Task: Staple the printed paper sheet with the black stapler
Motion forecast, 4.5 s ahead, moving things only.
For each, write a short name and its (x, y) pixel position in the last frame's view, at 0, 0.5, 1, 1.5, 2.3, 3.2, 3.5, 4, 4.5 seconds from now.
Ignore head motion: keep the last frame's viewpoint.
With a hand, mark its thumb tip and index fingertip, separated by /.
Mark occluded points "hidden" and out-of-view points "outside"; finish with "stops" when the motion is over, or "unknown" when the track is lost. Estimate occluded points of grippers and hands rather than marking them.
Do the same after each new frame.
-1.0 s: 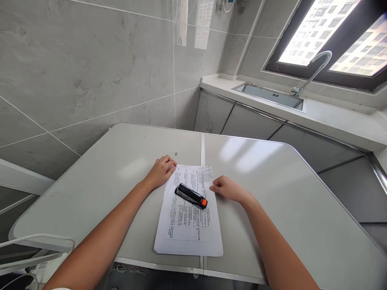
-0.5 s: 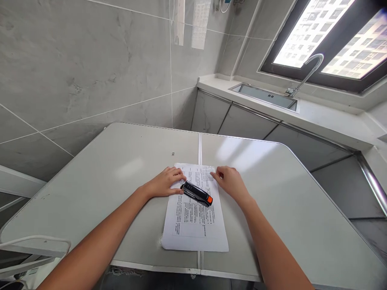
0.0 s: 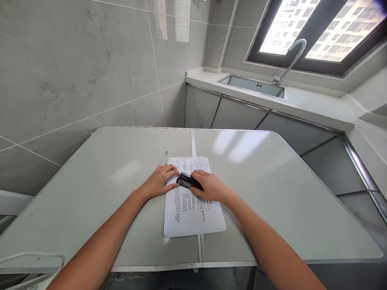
black stapler with orange button: (190, 181) (190, 179) (192, 180) (191, 180) (191, 179) (186, 173) (192, 175) (188, 177) (187, 175)
left hand: (179, 184)/(180, 177) (179, 186)/(181, 179) (179, 185)/(178, 181) (179, 186)/(178, 181) (180, 186)/(178, 180) (169, 171)/(178, 165) (166, 162)/(169, 159) (175, 180)/(177, 176) (179, 184)/(180, 182)
right hand: (193, 188)/(194, 185) (192, 184)/(189, 178) (208, 176)/(203, 174) (205, 182)/(197, 181) (191, 185)/(189, 175) (193, 177)/(183, 179) (193, 180)/(192, 176) (187, 184)/(175, 183) (186, 187)/(178, 190)

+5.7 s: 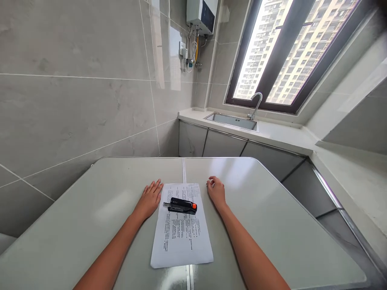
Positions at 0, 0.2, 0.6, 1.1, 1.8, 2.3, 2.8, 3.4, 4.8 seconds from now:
black stapler with orange button: (182, 206) (182, 206) (182, 206) (182, 206) (181, 206) (181, 206) (181, 206) (182, 207) (206, 192)
left hand: (160, 194)/(164, 185) (160, 195)/(164, 186) (158, 193)/(162, 193) (165, 197)/(165, 197) (171, 207)/(170, 205) (172, 207)/(171, 206) (171, 208)/(170, 207) (164, 206)/(166, 209) (174, 218)/(177, 202)
right hand: (210, 182)/(208, 182) (206, 185)/(204, 186) (204, 186)/(201, 183) (202, 186)/(199, 185) (180, 211)/(180, 205) (181, 211)/(182, 208) (181, 211)/(180, 207) (181, 212)/(180, 207) (205, 196)/(200, 188)

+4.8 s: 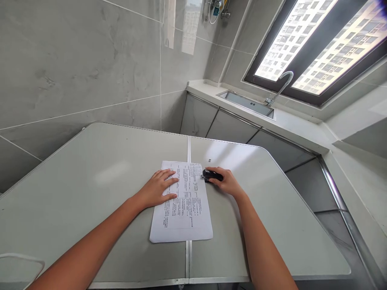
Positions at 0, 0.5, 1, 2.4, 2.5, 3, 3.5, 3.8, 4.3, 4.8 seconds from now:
black stapler with orange button: (212, 175) (210, 173) (209, 172) (179, 191) (182, 193) (217, 203) stops
printed paper sheet: (182, 201) (182, 201) (182, 201) (180, 204) (184, 205) (212, 206) (212, 206) (211, 206) (204, 213) (181, 216)
left hand: (176, 196)/(179, 181) (175, 196)/(179, 181) (175, 196)/(179, 181) (157, 163)/(157, 170) (154, 162)/(154, 169) (154, 162)/(151, 171) (154, 163)/(150, 172) (155, 163)/(151, 172) (156, 164)/(151, 173) (153, 162)/(149, 171)
right hand: (211, 179)/(207, 170) (210, 174)/(203, 168) (210, 175)/(202, 169) (182, 195)/(178, 187) (186, 197)/(182, 190) (219, 181)/(213, 179) (222, 168)/(218, 164) (205, 173)/(207, 162) (194, 180)/(192, 166) (172, 183)/(171, 168)

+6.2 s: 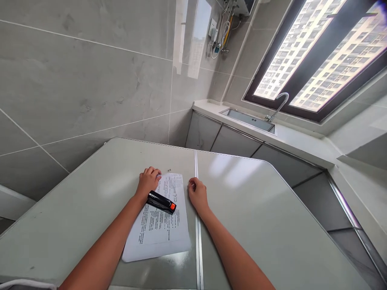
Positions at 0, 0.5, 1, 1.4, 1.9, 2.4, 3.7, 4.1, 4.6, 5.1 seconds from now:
black stapler with orange button: (161, 203) (161, 203) (161, 203) (161, 203) (161, 203) (193, 201) (196, 197) (198, 195) (194, 194) (197, 197)
printed paper sheet: (159, 217) (159, 217) (161, 215) (176, 219) (196, 218) stops
left hand: (160, 176)/(162, 175) (160, 176)/(163, 175) (158, 172)/(160, 171) (157, 171)/(158, 171) (179, 189)/(183, 190) (185, 208)/(186, 196) (185, 204)/(180, 197) (178, 179)/(181, 178) (182, 184)/(187, 181) (175, 176)/(177, 179)
right hand: (192, 185)/(189, 184) (184, 194)/(181, 193) (184, 209)/(178, 195) (199, 213)/(194, 194) (217, 215)/(211, 198) (195, 205)/(192, 199) (204, 195)/(202, 193) (200, 198)/(196, 192) (195, 202)/(186, 199) (199, 202)/(196, 194)

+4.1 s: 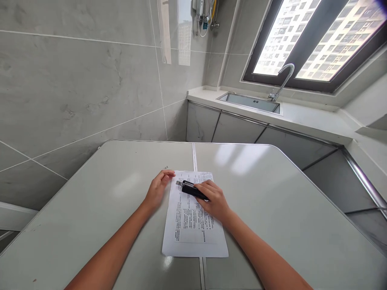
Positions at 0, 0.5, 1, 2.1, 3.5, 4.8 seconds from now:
left hand: (170, 176)/(175, 175) (177, 181)/(183, 177) (168, 173)/(171, 176) (179, 193)/(179, 187) (170, 178)/(170, 178) (177, 192)/(178, 193)
right hand: (198, 194)/(192, 188) (192, 198)/(182, 196) (197, 198)/(193, 190) (203, 192)/(196, 190) (207, 188)/(203, 186) (195, 198)/(191, 190)

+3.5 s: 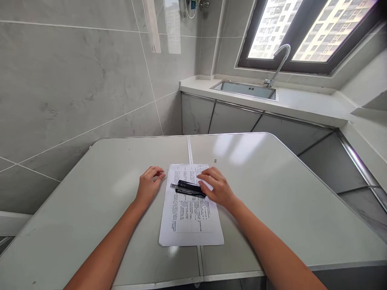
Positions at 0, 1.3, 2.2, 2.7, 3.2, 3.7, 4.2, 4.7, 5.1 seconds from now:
black stapler with orange button: (190, 189) (189, 188) (192, 185) (222, 169) (216, 172) (215, 172) (214, 173) (214, 172) (214, 166)
left hand: (164, 174)/(164, 173) (172, 188)/(174, 188) (176, 185)/(175, 181) (179, 195)/(181, 183) (179, 197)/(181, 185) (179, 197)/(182, 185) (179, 197)/(182, 185) (179, 197)/(182, 185) (174, 182)/(176, 179)
right hand: (201, 182)/(197, 179) (190, 191)/(186, 184) (193, 188)/(190, 177) (223, 173)/(218, 164) (216, 175)/(209, 164) (216, 173)/(207, 167) (215, 173)/(205, 169) (218, 176)/(208, 169) (216, 170)/(215, 161)

